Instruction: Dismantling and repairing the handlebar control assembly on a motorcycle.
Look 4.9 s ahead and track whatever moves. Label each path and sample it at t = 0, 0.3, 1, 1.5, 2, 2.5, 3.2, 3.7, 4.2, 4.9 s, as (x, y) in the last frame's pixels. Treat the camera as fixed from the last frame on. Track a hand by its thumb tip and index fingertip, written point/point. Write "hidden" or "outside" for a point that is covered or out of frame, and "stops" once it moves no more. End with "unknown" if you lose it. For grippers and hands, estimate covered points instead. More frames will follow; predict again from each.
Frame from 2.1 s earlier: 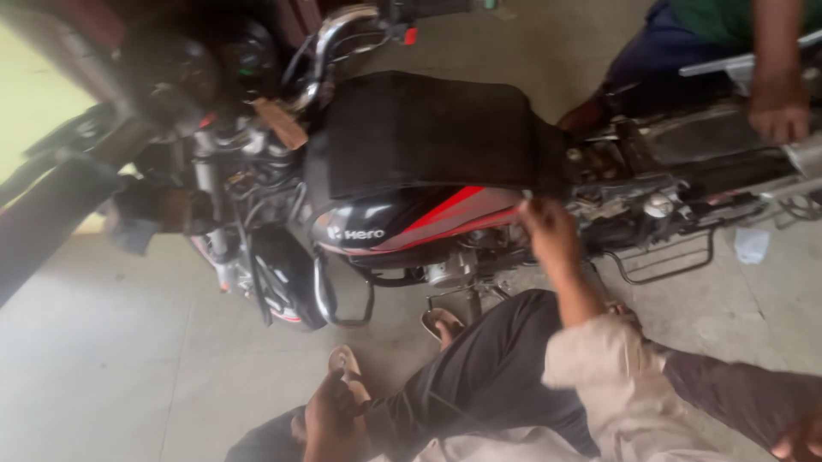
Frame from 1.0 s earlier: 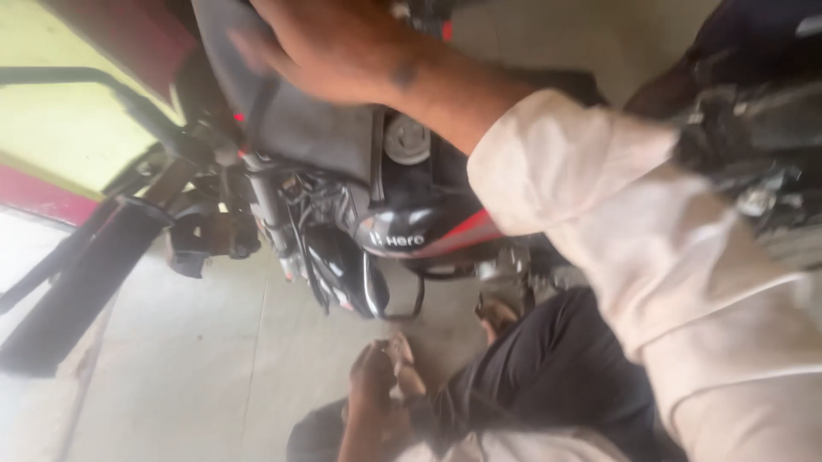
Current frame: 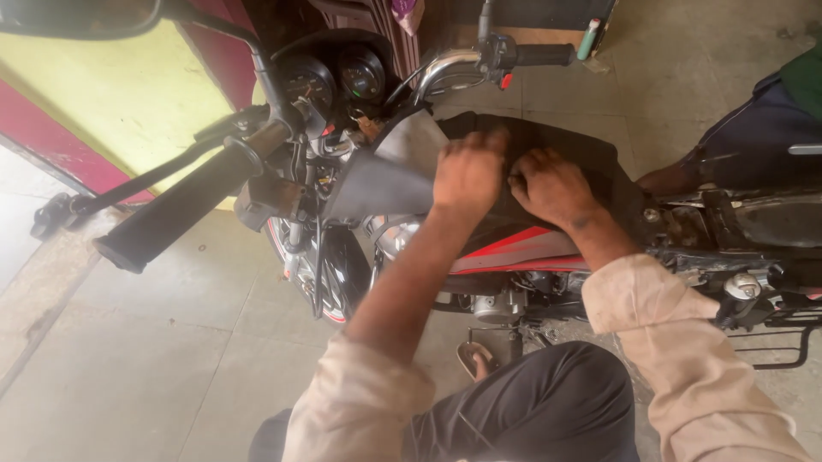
black handlebar switch housing: (272, 199) (272, 199) (272, 199) (272, 199) (272, 199) (272, 199) (224, 220) (187, 237) (238, 236) (283, 211)
small metal switch retaining plate: hidden hidden hidden hidden hidden hidden hidden hidden (318, 200) (342, 193)
left hand: (495, 160)/(498, 131) (493, 197)/(501, 159) (493, 202)/(498, 157) (493, 164)/(497, 168) (511, 182)/(501, 176) (503, 176)/(503, 172) (464, 239)/(456, 218) (263, 222)/(212, 184) (276, 204)/(275, 180) (284, 177)/(325, 167)
right hand: (514, 180)/(523, 173) (511, 172)/(519, 160) (515, 209)/(515, 200) (523, 192)/(518, 188) (527, 188)/(526, 185) (525, 189)/(525, 183) (510, 187)/(513, 179) (438, 210)/(439, 185) (319, 219)/(313, 178) (408, 289)/(413, 226)

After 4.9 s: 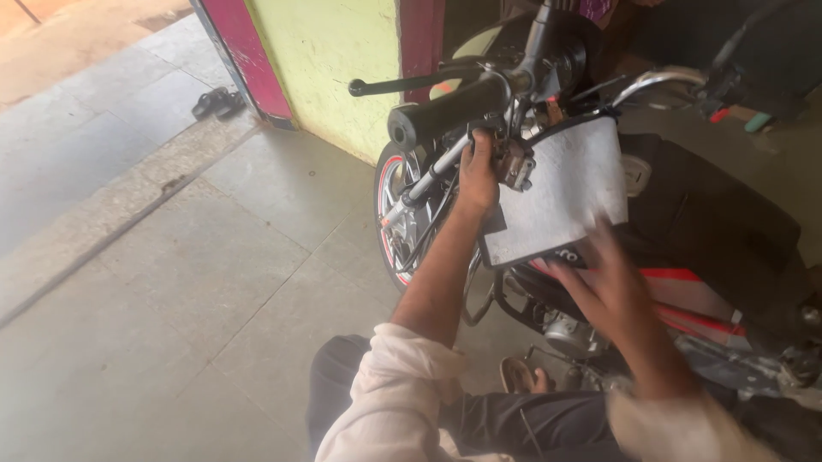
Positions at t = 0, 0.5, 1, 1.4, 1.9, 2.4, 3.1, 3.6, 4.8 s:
black handlebar switch housing: (503, 154) (505, 156) (517, 149) (505, 143) (509, 141) (514, 142) (514, 143) (513, 143) (528, 154)
long screwdriver with purple and black handle: hidden hidden hidden (614, 306) (597, 290) (594, 291) (596, 288) (598, 288) (618, 303)
left hand: (477, 131)/(505, 138) (493, 158)/(499, 139) (496, 142)/(507, 139) (491, 123)/(508, 127) (492, 131)/(504, 124) (497, 135)/(507, 126) (497, 136)/(505, 125) (497, 136)/(502, 125) (514, 155)/(506, 140)

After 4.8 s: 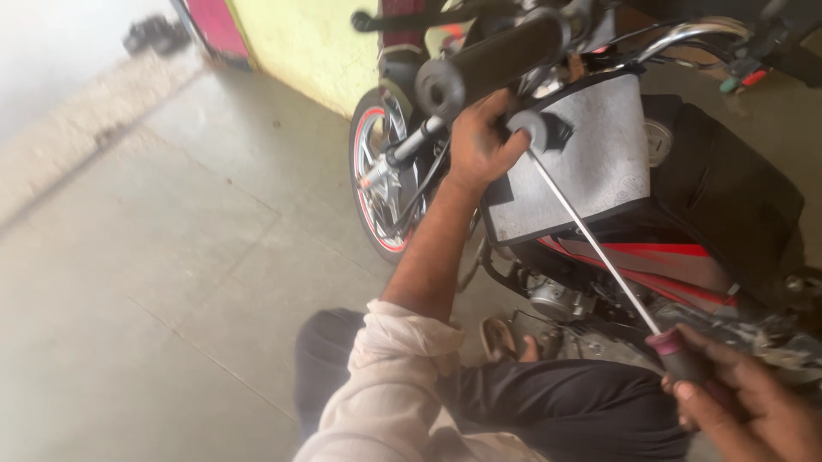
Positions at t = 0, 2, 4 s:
black handlebar switch housing: (539, 128) (527, 111) (516, 126)
left hand: (527, 131)/(517, 113) (517, 91)/(532, 102) (494, 113)/(516, 120)

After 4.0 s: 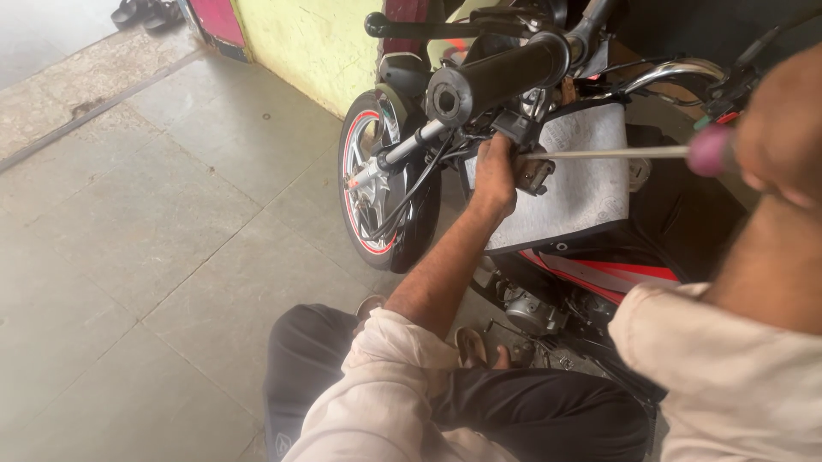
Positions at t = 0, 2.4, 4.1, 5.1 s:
black handlebar switch housing: (523, 149) (506, 145) (504, 149) (511, 147)
long screwdriver with purple and black handle: hidden (686, 122) (710, 130) (786, 67)
small metal switch retaining plate: (533, 172) (518, 166) (513, 167) (521, 162)
left hand: (503, 134)/(523, 143) (488, 133)/(499, 138) (482, 132)/(498, 138) (498, 142)/(520, 140)

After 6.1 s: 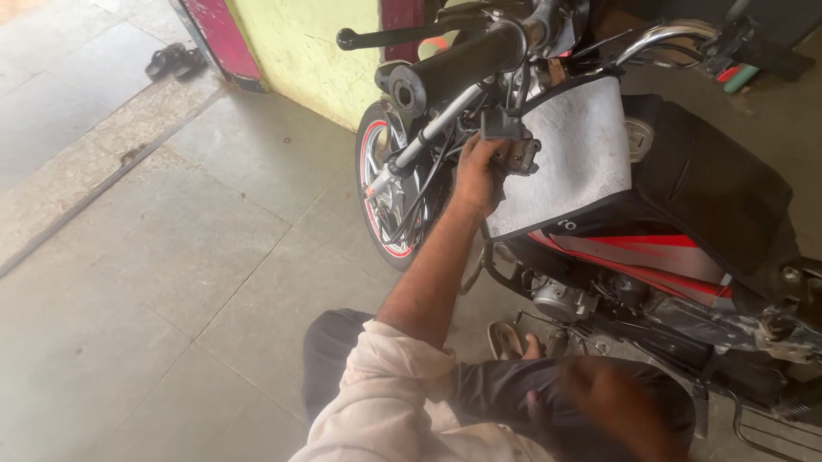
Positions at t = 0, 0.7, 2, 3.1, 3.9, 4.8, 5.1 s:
black handlebar switch housing: (510, 141) (506, 135) (482, 139) (475, 139) (486, 143) (504, 144) (503, 147)
small metal switch retaining plate: (520, 155) hidden (494, 153) (488, 153) (500, 154) (544, 141) (670, 134)
left hand: (496, 132)/(515, 126) (495, 135)/(509, 140) (461, 122)/(491, 126) (457, 121)/(488, 129) (462, 131)/(486, 132) (489, 140)/(509, 138) (481, 135)/(519, 138)
right hand: (559, 369)/(578, 372) (504, 146)/(523, 147) (665, 180)/(667, 171) (654, 184)/(653, 180) (612, 175)/(609, 162) (559, 138)/(562, 148) (684, 133)/(691, 142)

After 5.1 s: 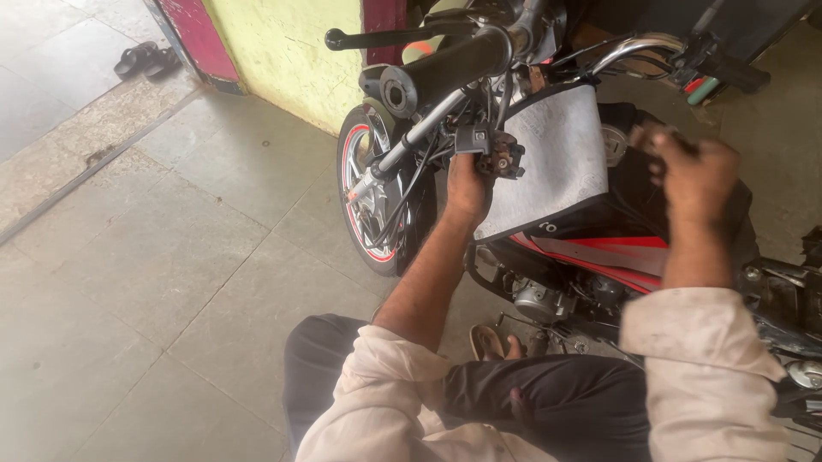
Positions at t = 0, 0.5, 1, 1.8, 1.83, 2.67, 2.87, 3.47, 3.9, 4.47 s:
black handlebar switch housing: (489, 148) (483, 150) (476, 154) (476, 153) (477, 152) (470, 150) (496, 149) (448, 160) (438, 158) (468, 153)
small metal switch retaining plate: (646, 137) (663, 169) stops
left hand: (468, 135)/(504, 139) (466, 139)/(497, 136) (456, 142)/(482, 136) (453, 142)/(482, 137) (454, 143)/(483, 137) (476, 176)/(453, 152) (480, 158)/(473, 144) (426, 157)/(443, 146) (410, 159)/(422, 147) (432, 145)/(467, 139)
right hand: (658, 136)/(665, 145) (681, 164)/(685, 177) (498, 185)/(505, 143) (508, 168)/(511, 147) (508, 169)/(512, 147) (499, 190)/(519, 158) (527, 185)/(553, 147) (505, 198)/(522, 175) (509, 192)/(527, 180) (485, 183)/(496, 167)

